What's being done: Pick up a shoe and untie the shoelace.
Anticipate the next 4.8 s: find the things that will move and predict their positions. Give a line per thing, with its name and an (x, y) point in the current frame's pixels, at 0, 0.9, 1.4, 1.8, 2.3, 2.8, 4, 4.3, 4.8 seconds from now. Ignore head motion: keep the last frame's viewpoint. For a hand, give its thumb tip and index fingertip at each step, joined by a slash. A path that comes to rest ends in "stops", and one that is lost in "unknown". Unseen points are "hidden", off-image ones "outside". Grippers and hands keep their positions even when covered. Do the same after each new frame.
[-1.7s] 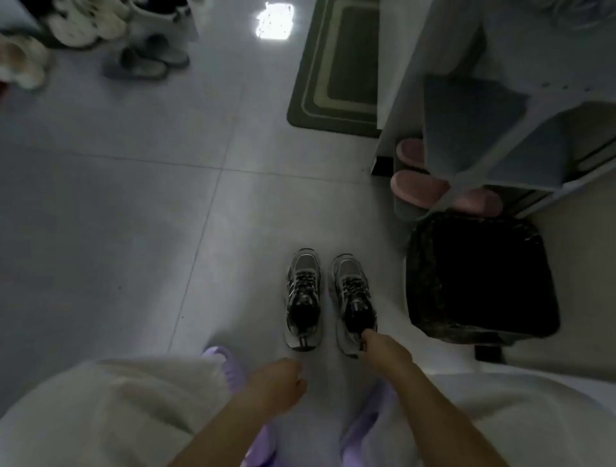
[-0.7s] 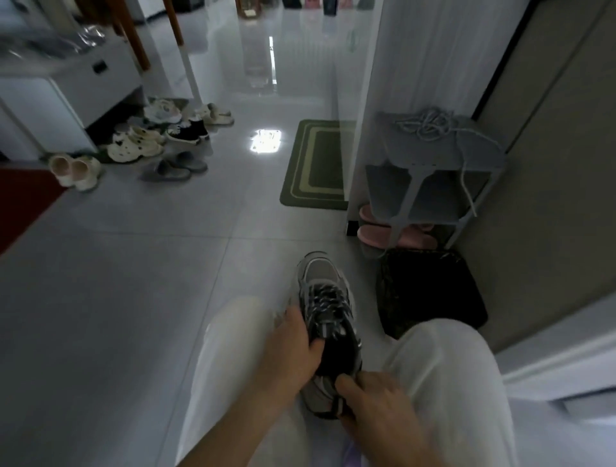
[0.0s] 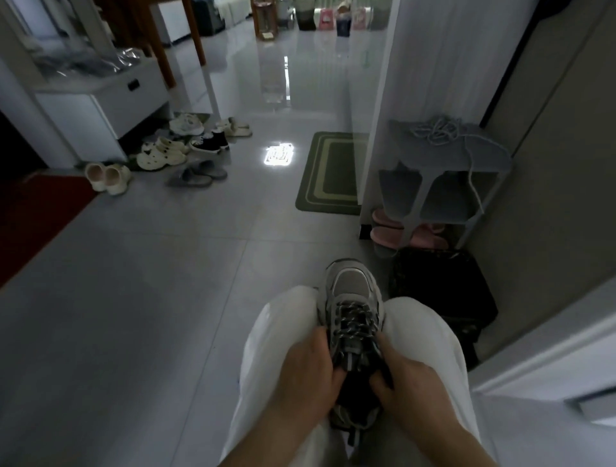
grey and black sneaker: (353, 342) (350, 339) (350, 336) (352, 332) (352, 335) (351, 343) (346, 334) (347, 330) (346, 329)
dark speckled shoelace: (353, 323) (347, 325) (347, 321) (353, 323) (363, 319) (368, 320) (356, 334) (353, 321) (346, 319)
left hand: (342, 358)/(333, 328) (344, 360)/(332, 327) (329, 320)/(330, 326) (356, 342)/(349, 334) (339, 344)/(351, 333) (339, 339)/(350, 323) (335, 334)/(333, 328) (323, 307)/(325, 317) (323, 329)/(324, 334)
right hand: (369, 364)/(373, 314) (368, 341)/(370, 334) (374, 316)/(376, 325) (371, 328)/(375, 332) (369, 335)/(375, 338) (369, 328)/(383, 324) (356, 348)/(360, 327) (393, 332)/(397, 349) (334, 351)/(335, 332)

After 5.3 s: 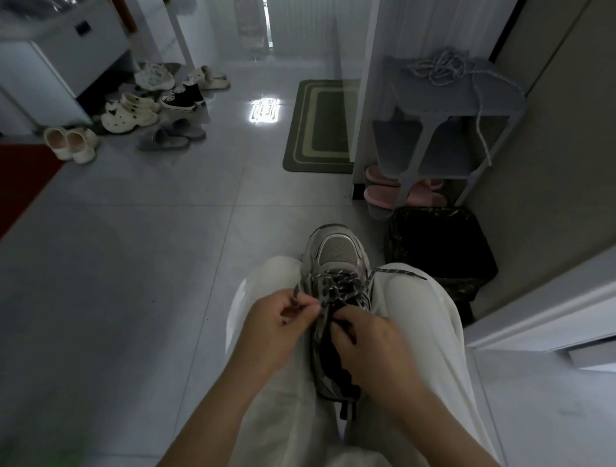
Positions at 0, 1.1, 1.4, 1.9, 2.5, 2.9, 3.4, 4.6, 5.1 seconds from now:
left hand: (319, 308)/(322, 306) (327, 296)/(324, 300) (339, 309)/(325, 285) (334, 309)/(327, 290) (332, 309)/(326, 294) (333, 311)/(325, 297) (333, 310)/(324, 299) (306, 256)/(307, 259) (320, 304)/(320, 301)
right hand: (330, 317)/(327, 319) (362, 304)/(365, 305) (365, 278)/(366, 284) (362, 298)/(365, 306) (377, 270)/(379, 281) (370, 285)/(374, 296) (423, 249)/(425, 254) (354, 323)/(359, 314) (355, 326)/(364, 317)

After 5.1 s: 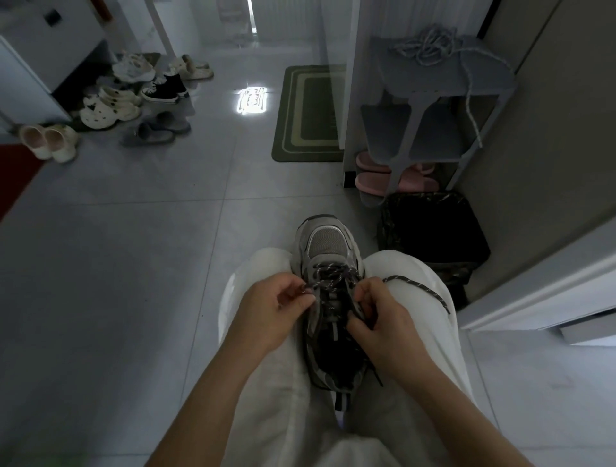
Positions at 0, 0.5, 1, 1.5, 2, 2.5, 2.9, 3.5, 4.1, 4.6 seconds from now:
dark speckled shoelace: (332, 278) (326, 274) (323, 276) (324, 271) (330, 273) (335, 280) (337, 278) (344, 275) (343, 272) (352, 270)
left hand: (312, 297)/(313, 293) (318, 297)/(318, 293) (243, 267)/(252, 271) (303, 286)/(304, 286) (273, 300)/(245, 266) (324, 290)/(320, 293) (323, 290)/(316, 280) (318, 292)/(316, 285) (317, 293)/(313, 287) (315, 295)/(308, 282)
right hand: (349, 316)/(358, 307) (350, 317)/(355, 308) (350, 316)/(356, 309) (350, 318)/(358, 305) (356, 282)/(353, 263) (351, 283)/(359, 291) (352, 249)/(355, 261) (385, 240)/(384, 248) (389, 243)/(387, 248) (419, 230)/(416, 235)

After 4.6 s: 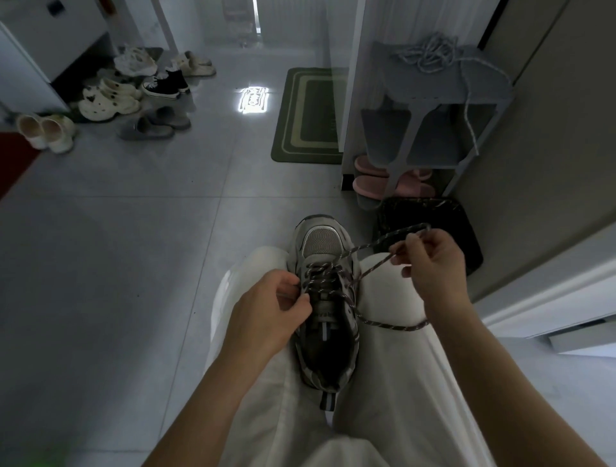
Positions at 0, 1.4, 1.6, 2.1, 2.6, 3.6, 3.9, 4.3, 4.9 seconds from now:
dark speckled shoelace: (346, 272) (334, 271) (333, 269) (333, 268) (334, 268) (317, 269) (321, 268) (326, 267) (317, 268)
left hand: (308, 294)/(303, 282) (309, 284)/(310, 285) (300, 270)/(302, 276) (306, 286)/(303, 285) (305, 284)/(298, 290) (236, 252)/(248, 256) (294, 283)/(297, 283) (302, 280)/(299, 277) (260, 262)/(246, 266)
right hand: (414, 234)/(411, 239) (349, 281)/(361, 302) (344, 300)/(351, 302) (329, 297)/(332, 293) (321, 302)/(322, 299) (328, 300)/(327, 294) (326, 300)/(323, 296) (325, 300)/(321, 300) (346, 277)/(342, 265)

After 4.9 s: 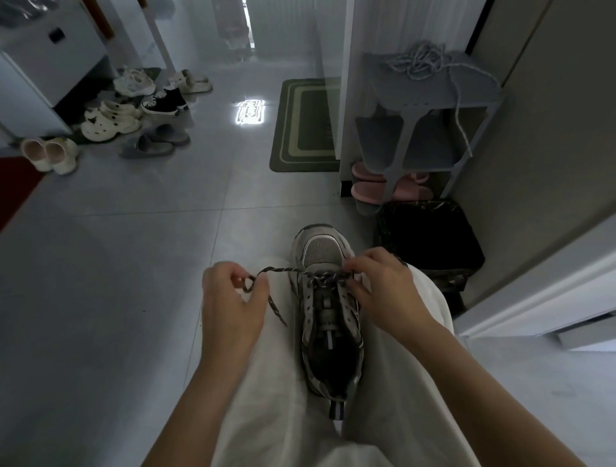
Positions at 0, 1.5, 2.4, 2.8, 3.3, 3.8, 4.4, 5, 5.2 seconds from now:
dark speckled shoelace: (318, 275) (330, 278) (325, 281) (341, 263) (345, 249) (344, 218) (340, 252) (311, 271) (317, 274)
left hand: (261, 272)/(248, 276) (310, 300)/(307, 287) (299, 303)/(290, 299) (332, 254)/(333, 252) (346, 265)/(344, 262) (351, 259)/(352, 258) (349, 230)/(345, 233) (300, 268)/(297, 271) (301, 254)/(299, 264)
right hand: (347, 283)/(342, 271) (341, 256)/(350, 270) (346, 276)/(359, 273) (340, 281)/(344, 276) (353, 229)/(354, 227) (355, 229)/(358, 229) (369, 241)/(357, 247) (320, 278)/(316, 265) (327, 280)/(341, 278)

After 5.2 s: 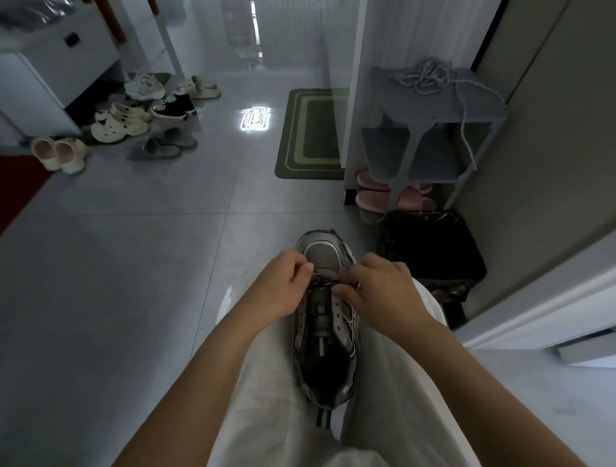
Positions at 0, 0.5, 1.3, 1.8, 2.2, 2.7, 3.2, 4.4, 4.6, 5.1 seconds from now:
dark speckled shoelace: (324, 279) (321, 284) (324, 280) (317, 273) (313, 257) (292, 246) (295, 239) (330, 277) (329, 277) (326, 275)
left hand: (309, 259)/(308, 269) (300, 284)/(299, 285) (295, 267)/(298, 271) (317, 250)/(317, 255) (319, 289)/(321, 282) (287, 255)/(291, 250) (285, 271)/(293, 272) (325, 279)/(319, 267) (308, 250)/(315, 261) (290, 218)/(301, 228)
right hand: (334, 286)/(347, 284) (325, 302)/(344, 279) (345, 297)/(348, 293) (318, 282)/(319, 278) (303, 231)/(308, 245) (304, 278)/(309, 287) (326, 252)/(326, 256) (327, 239)/(329, 244) (338, 263)/(338, 257) (361, 232)/(363, 235)

